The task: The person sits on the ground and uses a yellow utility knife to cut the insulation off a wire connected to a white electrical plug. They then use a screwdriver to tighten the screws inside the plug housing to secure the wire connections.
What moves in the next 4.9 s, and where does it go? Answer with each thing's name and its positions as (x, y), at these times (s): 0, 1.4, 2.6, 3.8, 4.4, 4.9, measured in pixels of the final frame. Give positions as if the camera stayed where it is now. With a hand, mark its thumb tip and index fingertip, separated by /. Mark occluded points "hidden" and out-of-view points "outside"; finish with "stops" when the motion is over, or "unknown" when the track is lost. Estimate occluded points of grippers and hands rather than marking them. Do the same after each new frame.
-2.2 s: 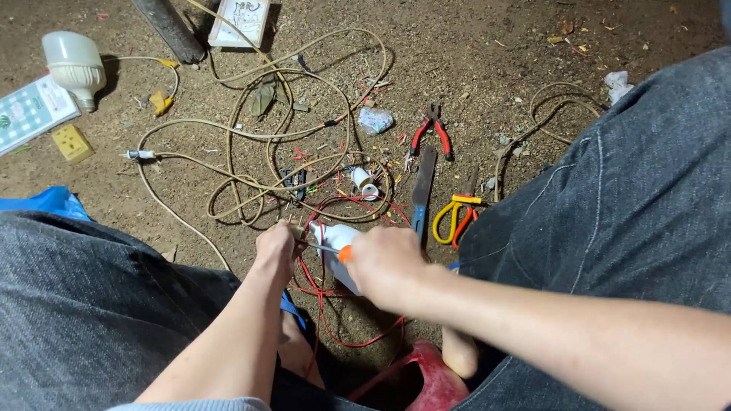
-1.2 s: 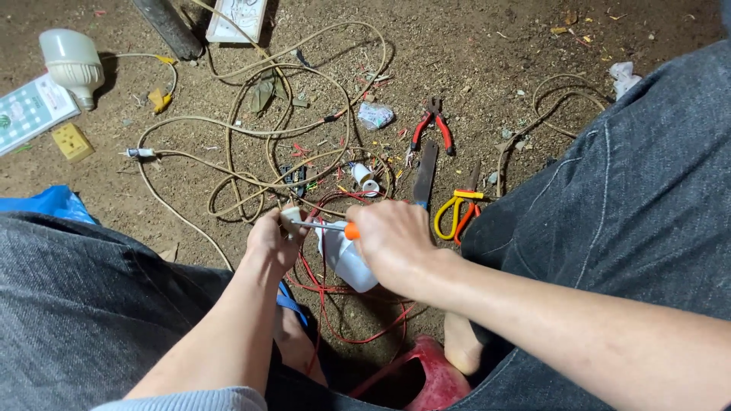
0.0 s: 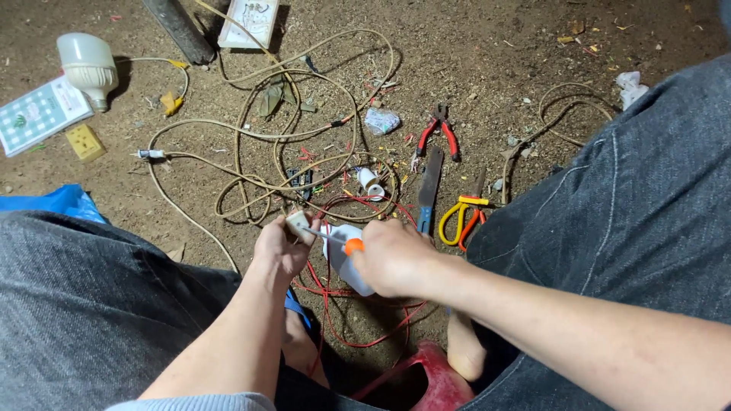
left hand: (277, 217)/(295, 211) (276, 212)/(292, 203) (276, 214)/(291, 209) (285, 216)/(291, 217) (292, 218)/(298, 224) (282, 210)/(289, 211)
right hand: (354, 258)/(372, 261) (348, 236)/(340, 256) (367, 256)/(375, 241) (353, 234)/(363, 220) (365, 242)/(363, 237) (364, 258)/(374, 255)

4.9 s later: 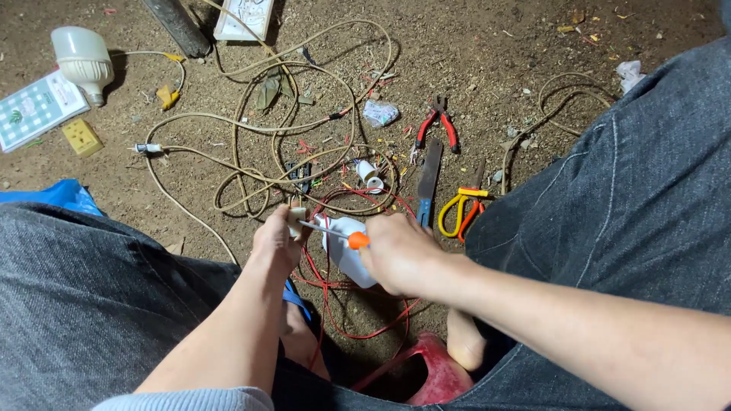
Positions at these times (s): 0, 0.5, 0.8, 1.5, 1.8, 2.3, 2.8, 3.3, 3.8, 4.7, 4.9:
orange and purple screwdriver: (358, 241) (348, 225) (341, 235) (343, 225) (344, 224) (345, 223) (342, 222) (341, 214) (334, 224) (349, 244) (345, 218)
white electrical plug: (297, 220) (287, 212) (290, 213) (291, 211) (291, 210) (284, 213) (271, 210) (272, 205) (269, 205) (292, 236) hidden
left hand: (282, 206)/(289, 207) (264, 209)/(287, 202) (266, 207)/(289, 199) (270, 209)/(289, 201) (271, 207)/(288, 203) (270, 204)/(286, 199) (252, 193)/(285, 188) (254, 181)/(288, 173) (256, 180)/(287, 171) (288, 218)/(301, 237) (278, 199)/(302, 206)
right hand: (364, 254)/(374, 250) (363, 238)/(365, 252) (347, 227)/(343, 250) (349, 221)/(341, 238) (351, 220)/(343, 235) (349, 218)/(343, 234) (345, 219)/(339, 237) (347, 209)/(343, 228) (342, 218)/(337, 236) (360, 250)/(369, 248) (352, 218)/(359, 217)

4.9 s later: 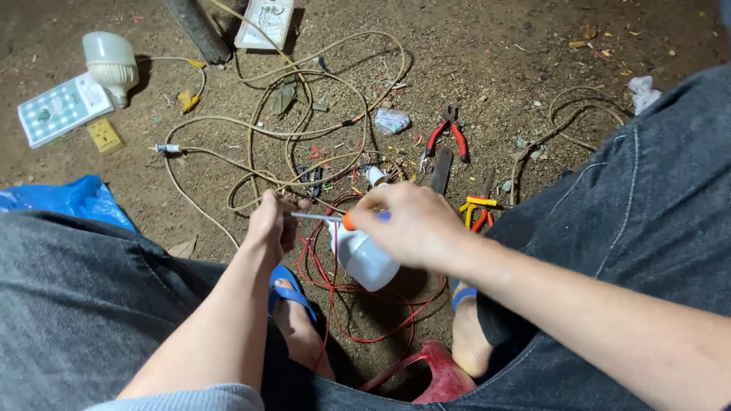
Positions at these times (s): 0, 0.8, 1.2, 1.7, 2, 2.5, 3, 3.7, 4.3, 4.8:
orange and purple screwdriver: (349, 220) (367, 233) (371, 232) (381, 237) (373, 245) (377, 244) (373, 247) (367, 247) (359, 242) (359, 239)
left hand: (283, 200)/(306, 208) (296, 210)/(308, 228) (296, 212)/(304, 230) (293, 213)/(310, 230) (293, 216)/(304, 236) (297, 220)/(311, 235) (295, 212)/(306, 230) (308, 218)/(306, 225) (298, 220)/(298, 229) (284, 216)/(294, 223)
right hand: (356, 220)/(363, 219) (381, 228)/(392, 230) (387, 220)/(394, 224) (388, 245)/(399, 237) (382, 244)/(391, 241) (391, 248)/(392, 240) (386, 261)/(391, 248) (379, 248)/(385, 251) (370, 244)/(373, 240) (371, 243)/(376, 243)

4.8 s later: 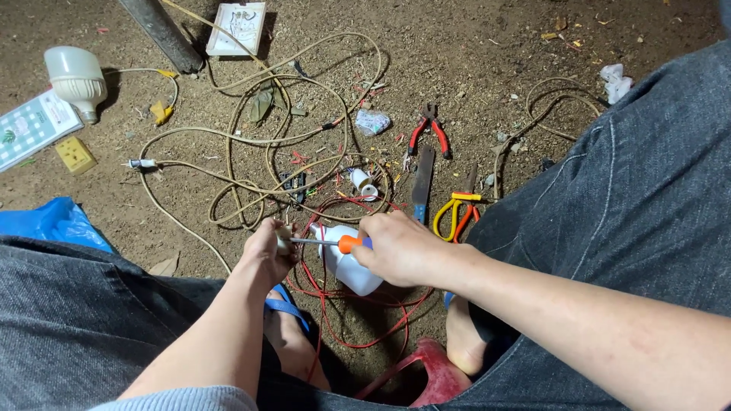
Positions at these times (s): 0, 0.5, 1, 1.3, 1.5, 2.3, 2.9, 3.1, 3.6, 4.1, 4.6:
orange and purple screwdriver: (348, 244) (352, 247) (351, 248) (349, 257) (343, 259) (352, 251) (352, 253) (356, 253) (355, 252) (352, 254) (350, 254)
right hand: (360, 248)/(366, 246) (364, 260)/(370, 245) (358, 254)/(368, 245) (366, 263)/(373, 259) (358, 266)/(369, 272) (364, 257)/(372, 255) (362, 260)/(368, 258) (364, 265)/(372, 253) (361, 261)/(369, 254) (362, 257)/(371, 260) (361, 258)/(372, 263)

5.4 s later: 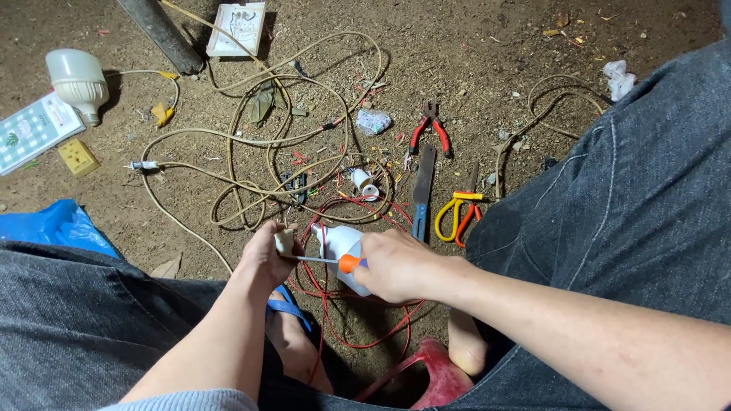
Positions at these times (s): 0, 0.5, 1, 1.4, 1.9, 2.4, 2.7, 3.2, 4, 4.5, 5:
orange and purple screwdriver: (348, 264) (337, 253) (345, 242) (348, 258) (346, 255) (371, 201) (430, 153) (442, 189) (445, 195) (448, 183) (448, 183)
white electrical plug: (284, 241) (265, 232) (274, 220) (273, 223) (266, 218) (268, 220) (283, 214) (295, 218) (323, 204) (336, 176) (319, 177)
left hand: (280, 228)/(289, 230) (256, 222)/(277, 215) (259, 212)/(279, 202) (266, 213)/(284, 200) (249, 211)/(273, 192) (254, 207)/(271, 194) (271, 197)/(287, 189) (279, 200)/(299, 197) (307, 183)/(327, 184) (306, 172)/(312, 175) (292, 169)/(303, 165)
right hand: (361, 270)/(371, 265) (351, 263)/(358, 258) (357, 253)/(364, 258) (362, 274)/(367, 273) (358, 263)/(361, 264) (371, 203)/(369, 216) (424, 144)/(423, 155) (444, 187)/(446, 199) (427, 200)/(446, 196) (348, 195)/(352, 166) (328, 191)/(330, 158)

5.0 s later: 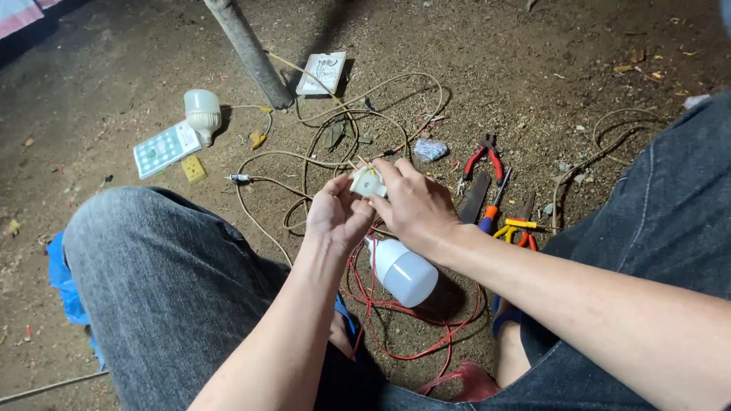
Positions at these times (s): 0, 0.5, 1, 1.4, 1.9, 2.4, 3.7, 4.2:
white electrical plug: (367, 184) (365, 177) (374, 178) (379, 181) (379, 185) (395, 182) (383, 214) (388, 217)
white plug cover half: hidden hidden (405, 178) (410, 189) (410, 185) (425, 185) (409, 207) (412, 206)
yellow plug insert with metal prongs: hidden (362, 165) (370, 173) (374, 178) (365, 183) (378, 175) (391, 200) (390, 202)
left hand: (343, 177)/(353, 174) (343, 164)/(358, 150) (353, 161)/(362, 152) (356, 164)/(364, 157) (350, 167)/(360, 152) (342, 168)/(367, 148) (376, 196)/(387, 191) (378, 200)/(392, 195)
right hand: (374, 195)/(378, 167) (383, 185)/(382, 179) (421, 179)/(406, 168) (396, 191)/(395, 186) (399, 186)/(400, 185) (408, 186)/(408, 187) (400, 209)/(397, 211) (404, 204)/(396, 206)

